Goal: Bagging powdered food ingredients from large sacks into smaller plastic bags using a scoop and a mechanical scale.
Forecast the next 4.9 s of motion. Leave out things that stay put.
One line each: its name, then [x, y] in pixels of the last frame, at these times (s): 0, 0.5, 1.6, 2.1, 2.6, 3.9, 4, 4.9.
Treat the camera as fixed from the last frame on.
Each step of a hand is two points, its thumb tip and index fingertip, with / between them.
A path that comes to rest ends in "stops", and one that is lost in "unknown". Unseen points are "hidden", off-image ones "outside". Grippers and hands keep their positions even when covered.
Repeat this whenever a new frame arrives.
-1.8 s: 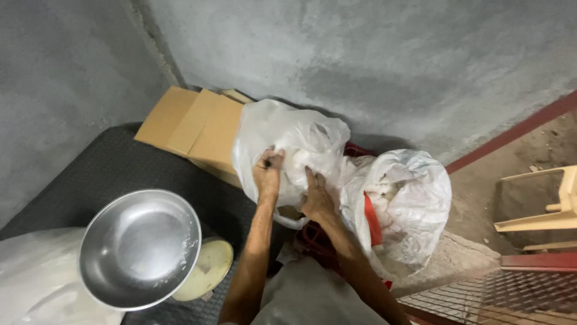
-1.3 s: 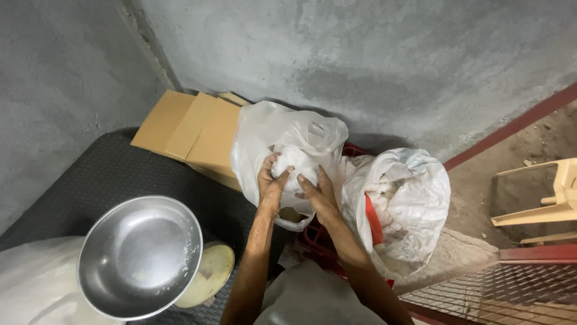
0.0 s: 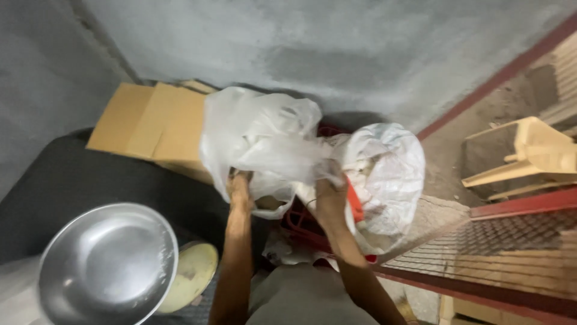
small clear plastic bag: [293, 161] [305, 213] [328, 242] [349, 276] [335, 275] [332, 273] [328, 272] [201, 292]
large translucent bag of white packets: [257, 143] [292, 152] stops
left hand: [243, 162]/[236, 157] [291, 196]/[292, 191] [326, 258]/[323, 252] [350, 306]/[345, 291] [300, 278]/[300, 267] [293, 277]/[296, 269] [286, 276]/[293, 267] [147, 321]/[129, 301]
right hand: [316, 172]/[317, 164] [313, 217]/[317, 205] [344, 268]/[335, 256] [367, 234]/[356, 240] [362, 266]/[351, 266] [366, 254]/[356, 259] [361, 274]/[347, 264] [266, 279]/[241, 276]

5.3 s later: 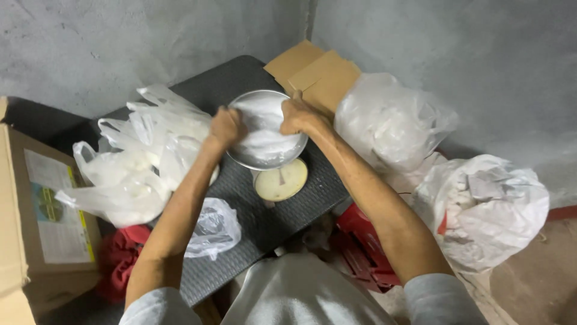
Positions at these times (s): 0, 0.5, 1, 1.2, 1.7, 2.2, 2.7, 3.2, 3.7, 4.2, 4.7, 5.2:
red plastic scoop: [442, 224] [442, 224] [442, 224] [442, 224] [448, 222] [462, 211] [500, 228] [501, 256] [492, 252] [493, 260] [492, 256] [497, 232]
small clear plastic bag: [265, 131] [261, 133] [266, 155] stops
white woven sack of powder: [482, 210] [482, 210] [482, 210] [482, 210] [526, 258] [485, 242] [488, 218] [470, 240] [477, 245] [511, 252] [504, 254] [505, 253]
left hand: [239, 118]/[235, 118] [238, 130]/[236, 118] [265, 117]/[256, 99] [360, 161]/[358, 144] [465, 256]/[465, 217] [433, 263]/[410, 232] [442, 205]/[437, 200] [402, 255]/[402, 253] [411, 258]/[410, 250] [462, 232]/[440, 192] [445, 219]/[439, 203] [441, 222]/[434, 204]
right hand: [288, 130]/[289, 110] [279, 142]/[284, 100] [362, 157]/[365, 139] [475, 232]/[479, 232] [426, 239]/[438, 229] [460, 213]/[466, 210] [506, 225]/[511, 220] [496, 256]/[493, 238] [492, 258]/[497, 251] [492, 263]/[492, 261] [475, 259]/[492, 261] [487, 237]/[485, 234]

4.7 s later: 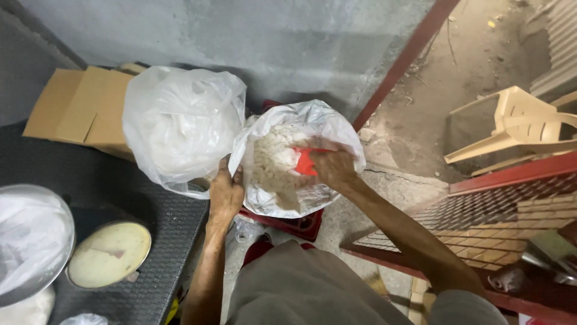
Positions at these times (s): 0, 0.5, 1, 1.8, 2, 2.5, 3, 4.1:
red plastic scoop: [306, 161] [303, 136] [288, 158] [274, 176] [272, 173] [269, 162] [297, 138] [265, 159]
left hand: [238, 166]/[230, 153] [235, 172]/[227, 158] [240, 168]/[232, 156] [240, 169]/[233, 155] [244, 170]/[237, 157] [241, 166]/[234, 153] [247, 134]/[239, 124] [245, 129]/[245, 121]
right hand: [305, 169]/[317, 161] [307, 143]/[305, 141] [291, 171]/[296, 156] [285, 179]/[282, 169] [277, 177]/[278, 164] [274, 166]/[281, 157] [300, 143]/[306, 132] [266, 161]/[269, 151]

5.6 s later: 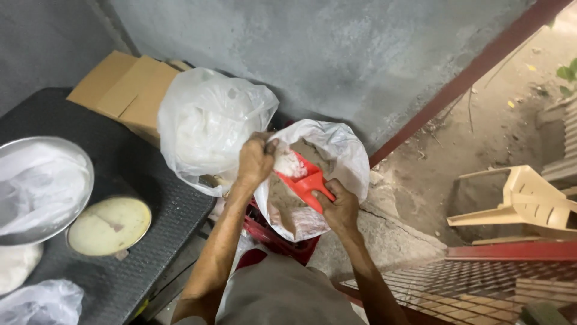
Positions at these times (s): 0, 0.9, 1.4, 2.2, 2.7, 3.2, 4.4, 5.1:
red plastic scoop: [303, 178] [301, 181] [314, 183] [305, 167] [169, 162] [22, 177] [23, 160] outside
small clear plastic bag: [38, 188] [38, 188] [38, 188] [38, 188] [41, 181] [63, 177] [55, 175] [55, 174]
white woven sack of powder: [314, 177] [315, 176] [314, 173] [301, 164] stops
left hand: [273, 139]/[272, 134] [276, 147]/[272, 144] [268, 137]/[266, 129] [239, 140]/[241, 129] [57, 183]/[47, 171] [10, 200]/outside outside outside
right hand: [314, 192]/[323, 191] [309, 192]/[319, 190] [326, 195]/[334, 195] [323, 181]/[331, 178] [193, 166]/[200, 158] [35, 177]/[33, 158] [26, 147]/[34, 149] outside

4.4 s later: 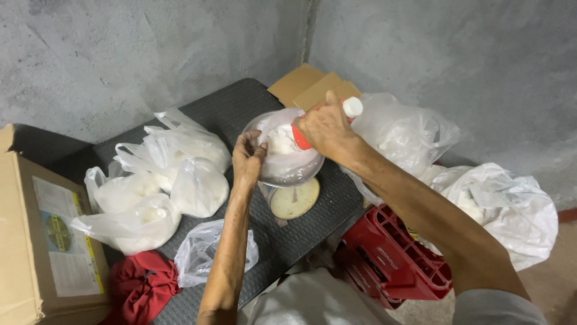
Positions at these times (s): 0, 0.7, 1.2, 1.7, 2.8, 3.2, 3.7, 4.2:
red plastic scoop: [300, 135] [298, 128] [305, 130] [302, 132] [314, 128] [459, 180] [488, 228] [502, 218]
small clear plastic bag: [284, 149] [286, 149] [288, 146] [299, 147] [283, 143] [299, 147] stops
white woven sack of powder: [498, 215] [498, 215] [498, 215] [498, 215] [498, 215] [498, 215] [502, 240] [512, 238]
left hand: [265, 145]/[259, 134] [263, 146]/[256, 134] [270, 151]/[256, 144] [288, 162]/[299, 139] [263, 151]/[256, 139] [302, 150]/[271, 122] [467, 237]/[444, 200] [449, 248]/[450, 213]
right hand: [310, 125]/[310, 128] [309, 120]/[302, 124] [318, 121]/[312, 120] [317, 127]/[303, 119] [339, 135]/[337, 125] [478, 209]/[492, 197] [514, 245]/[508, 233] [505, 227]/[502, 225]

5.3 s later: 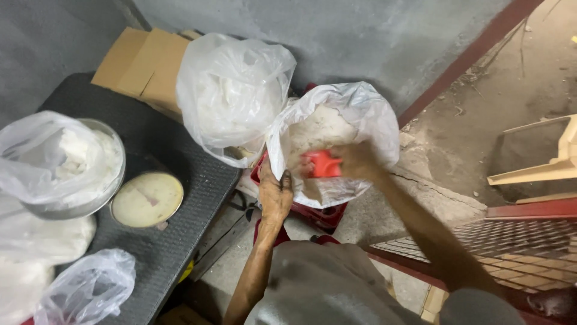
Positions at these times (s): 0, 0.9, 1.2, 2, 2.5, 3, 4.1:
red plastic scoop: [321, 164] [310, 142] [319, 133] [335, 124] [208, 117] [88, 140] [1, 139]
small clear plastic bag: [56, 162] [56, 162] [56, 162] [56, 162] [56, 162] [71, 155] [61, 155]
white woven sack of powder: [331, 144] [333, 145] [328, 137] [310, 143] [279, 140] stops
left hand: [285, 175]/[270, 154] [293, 176]/[278, 156] [290, 155]/[265, 135] [274, 143]/[262, 128] [124, 175]/[102, 170] [37, 163]/[31, 155] [21, 160]/[31, 148]
right hand: [334, 173]/[325, 157] [311, 151]/[318, 142] [329, 148]/[335, 130] [357, 147]/[365, 137] [237, 132]/[237, 119] [115, 143]/[114, 133] [7, 129]/[10, 136]

